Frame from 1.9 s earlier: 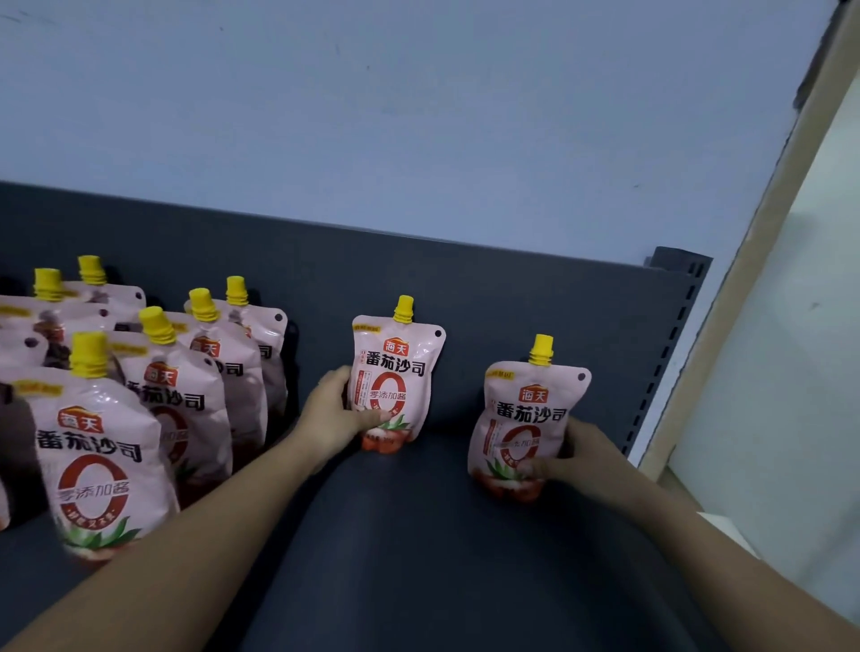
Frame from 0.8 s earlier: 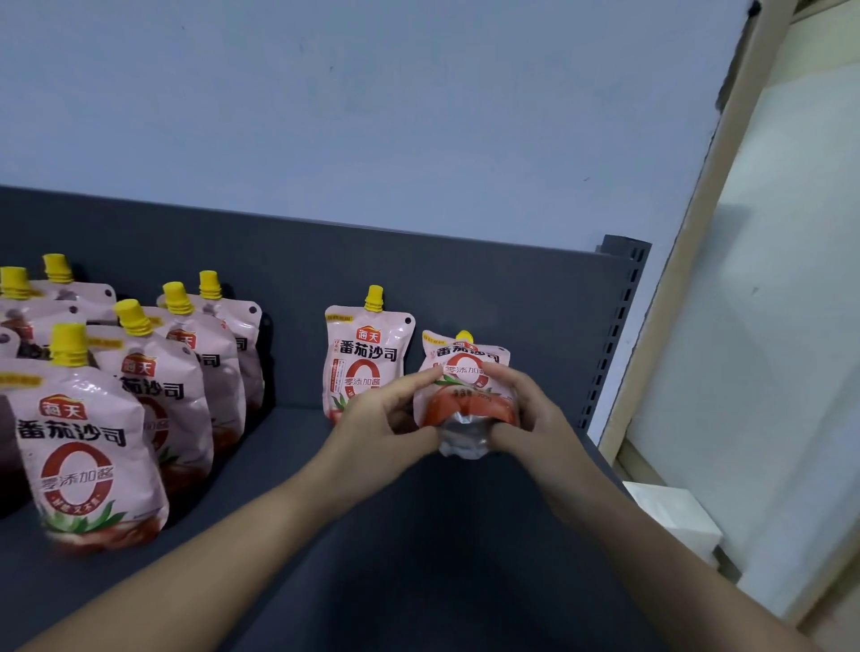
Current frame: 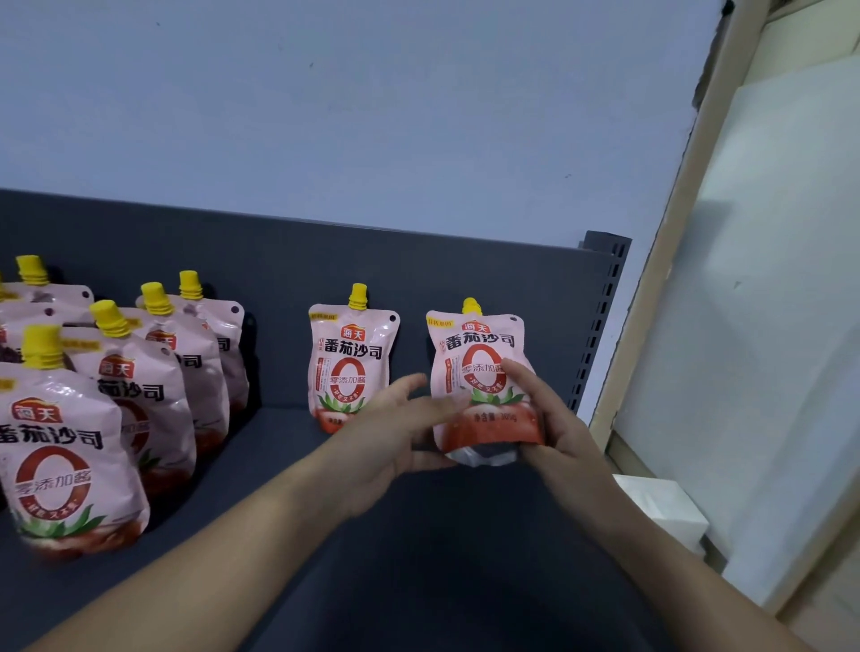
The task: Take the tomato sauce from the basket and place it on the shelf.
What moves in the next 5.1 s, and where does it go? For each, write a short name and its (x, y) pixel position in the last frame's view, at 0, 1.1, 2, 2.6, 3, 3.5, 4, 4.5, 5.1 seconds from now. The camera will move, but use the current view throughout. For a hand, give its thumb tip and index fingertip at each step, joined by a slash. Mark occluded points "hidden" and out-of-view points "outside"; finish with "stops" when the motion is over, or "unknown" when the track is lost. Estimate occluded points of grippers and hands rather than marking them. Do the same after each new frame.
pink tomato sauce pouch: (482, 380) (499, 368) (437, 456) hidden hidden hidden hidden hidden hidden
left hand: (474, 411)/(450, 372) (458, 425)/(451, 402) outside unknown
right hand: (501, 442)/(493, 369) (493, 426)/(500, 388) outside unknown

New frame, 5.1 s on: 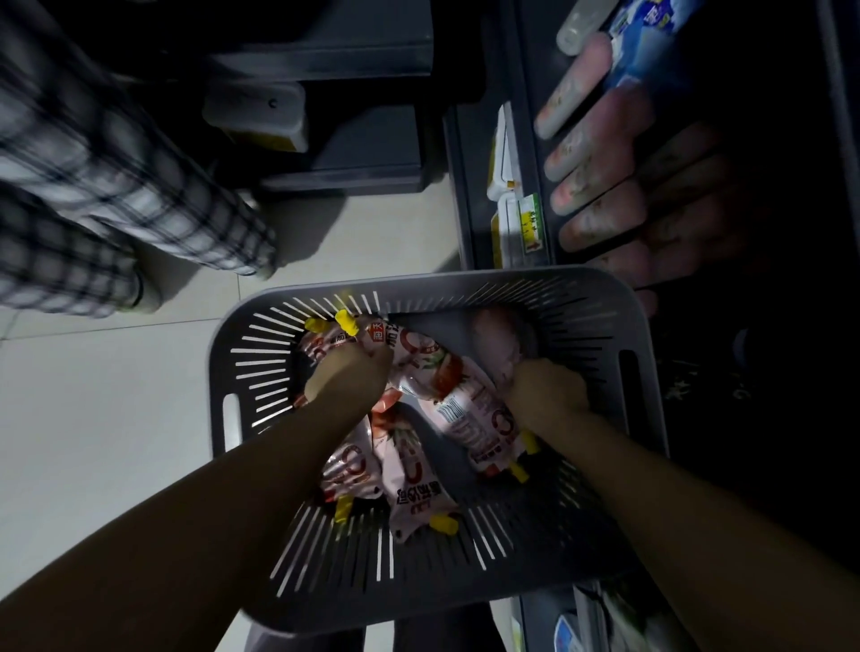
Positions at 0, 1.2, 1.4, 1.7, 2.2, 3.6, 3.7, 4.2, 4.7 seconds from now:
pink tomato sauce pouch: (379, 358) (385, 366) (406, 367) (390, 366) (390, 403) hidden hidden hidden hidden
pink tomato sauce pouch: (500, 355) (425, 451) (426, 459) (452, 446) (485, 392) hidden hidden hidden hidden
left hand: (381, 340)/(378, 378) (415, 350)/(380, 354) (429, 363)/(398, 359) (405, 386)/(395, 364) (397, 378)/(412, 389) unknown
right hand: (508, 376)/(519, 387) (438, 477)/(434, 399) (426, 476)/(437, 434) (458, 468)/(451, 439) (472, 378)/(465, 376) unknown

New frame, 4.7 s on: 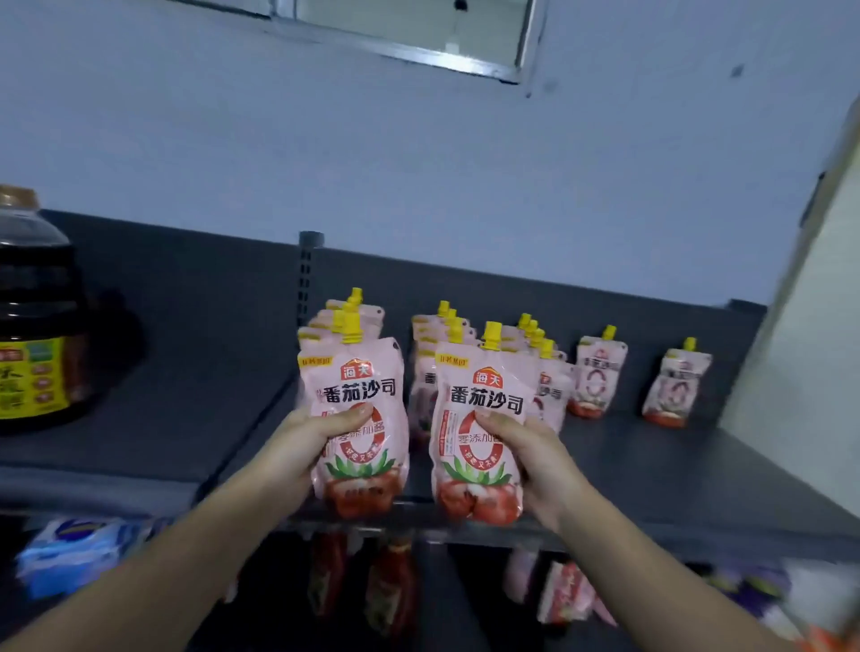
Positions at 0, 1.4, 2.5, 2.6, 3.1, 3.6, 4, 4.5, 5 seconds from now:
pink tomato sauce pouch: (357, 425) (640, 399) (664, 394) (659, 395) (652, 399) (707, 363) (689, 368) (689, 380) (651, 388)
pink tomato sauce pouch: (481, 432) (709, 407) (697, 402) (697, 402) (711, 394) stops
left hand: (372, 416)/(375, 402) (642, 400)/(629, 393) (673, 415)/(634, 406) (665, 422)/(631, 408) (660, 430)/(627, 410) (714, 403)/(691, 364) (668, 411)/(680, 370) (678, 420)/(661, 378) (639, 417)/(633, 381)
right hand: (472, 421)/(460, 407) (703, 403)/(685, 404) (695, 425)/(693, 398) (700, 425)/(702, 399) (697, 426)/(703, 411) (693, 410)/(694, 360) (686, 408)/(670, 360) (696, 422)/(670, 374) (645, 404)/(633, 401)

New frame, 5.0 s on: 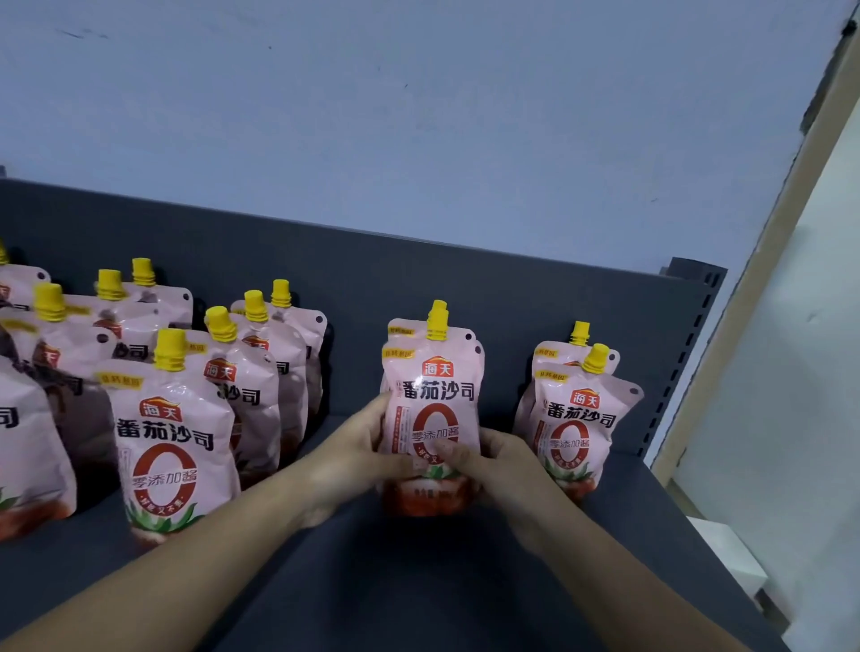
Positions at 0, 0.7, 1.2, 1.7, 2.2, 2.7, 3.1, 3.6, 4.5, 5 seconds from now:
pink tomato sauce pouch: (431, 423) (430, 412) (413, 413) (417, 417) (417, 417) hidden hidden hidden hidden hidden
left hand: (425, 471)/(434, 402) (415, 467)/(410, 413) (394, 462)/(386, 418) (383, 505)/(362, 444) outside unknown
right hand: (431, 450)/(428, 437) (435, 445)/(441, 416) (426, 455)/(439, 431) (410, 519)/(419, 518) outside unknown

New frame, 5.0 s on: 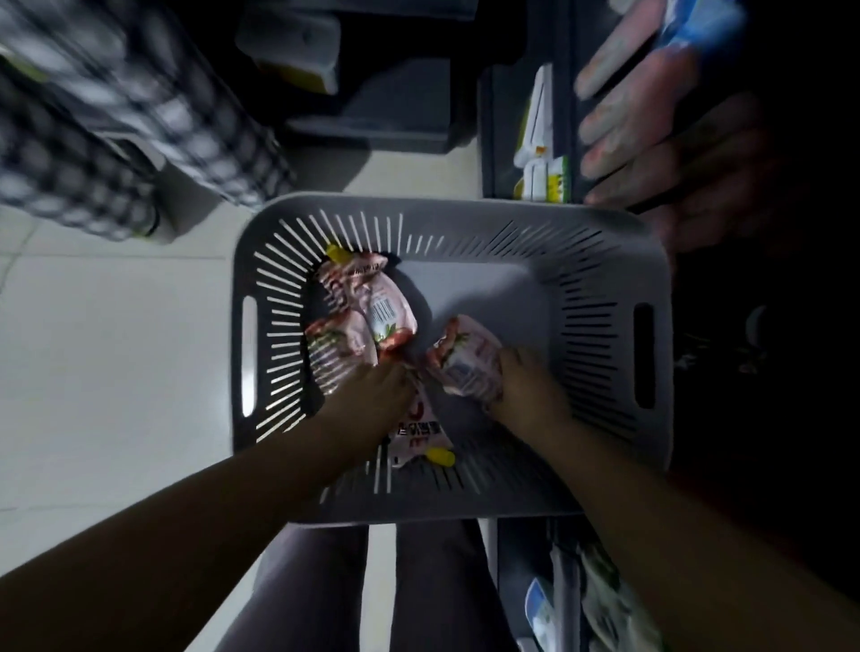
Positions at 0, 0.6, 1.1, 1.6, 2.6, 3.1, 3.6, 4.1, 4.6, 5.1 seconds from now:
pink tomato sauce pouch: (417, 423) (419, 425) (393, 348) (414, 360) (461, 329) hidden hidden hidden hidden hidden
pink tomato sauce pouch: (466, 359) (474, 341) (487, 346) (499, 345) (566, 322) hidden hidden hidden hidden hidden
left hand: (359, 453)/(376, 414) (386, 425)/(407, 415) (413, 348)/(410, 335) (385, 288)/(413, 331) (516, 238)/(427, 221) unknown
right hand: (486, 397)/(499, 358) (468, 361)/(490, 339) (502, 387)/(486, 371) (462, 329)/(474, 351) (516, 327)/(502, 284) unknown

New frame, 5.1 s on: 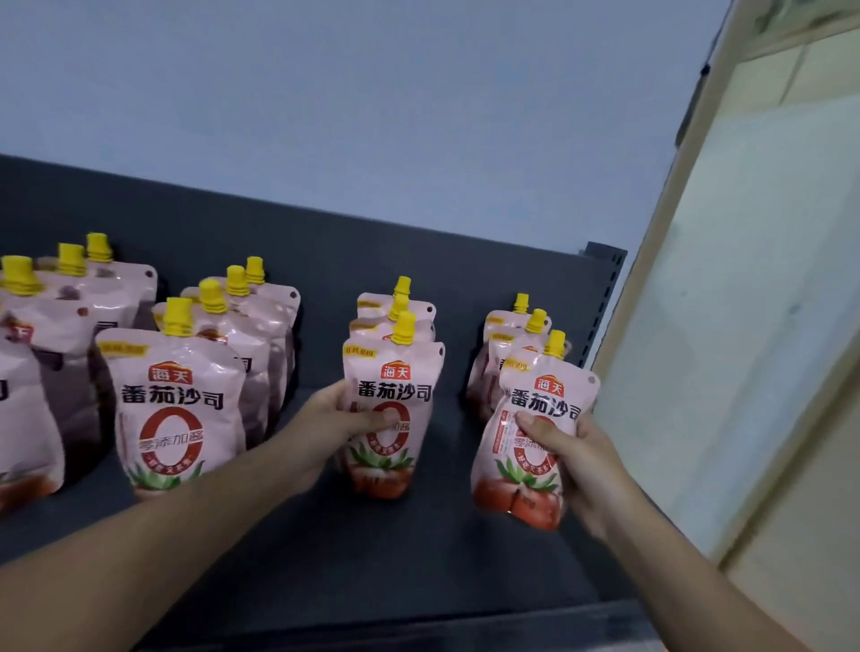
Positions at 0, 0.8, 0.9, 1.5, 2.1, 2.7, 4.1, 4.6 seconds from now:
pink tomato sauce pouch: (388, 418) (387, 398) (381, 399) (424, 418) stops
pink tomato sauce pouch: (533, 440) (534, 414) (534, 414) (547, 421) (554, 426) (577, 379) (606, 349) (577, 375)
left hand: (396, 422)/(398, 391) (412, 417)/(388, 387) (398, 410)/(389, 385) (438, 433)/(415, 397) (418, 442)/(392, 375) (582, 476)/(579, 374) (571, 380)/(588, 323) (596, 400)/(585, 367)
right hand: (516, 422)/(519, 405) (521, 409)/(516, 391) (523, 409)/(515, 390) (545, 420)/(534, 394) (562, 440)/(542, 400) (593, 382)/(560, 362) (646, 382)/(632, 330) (592, 447)/(602, 357)

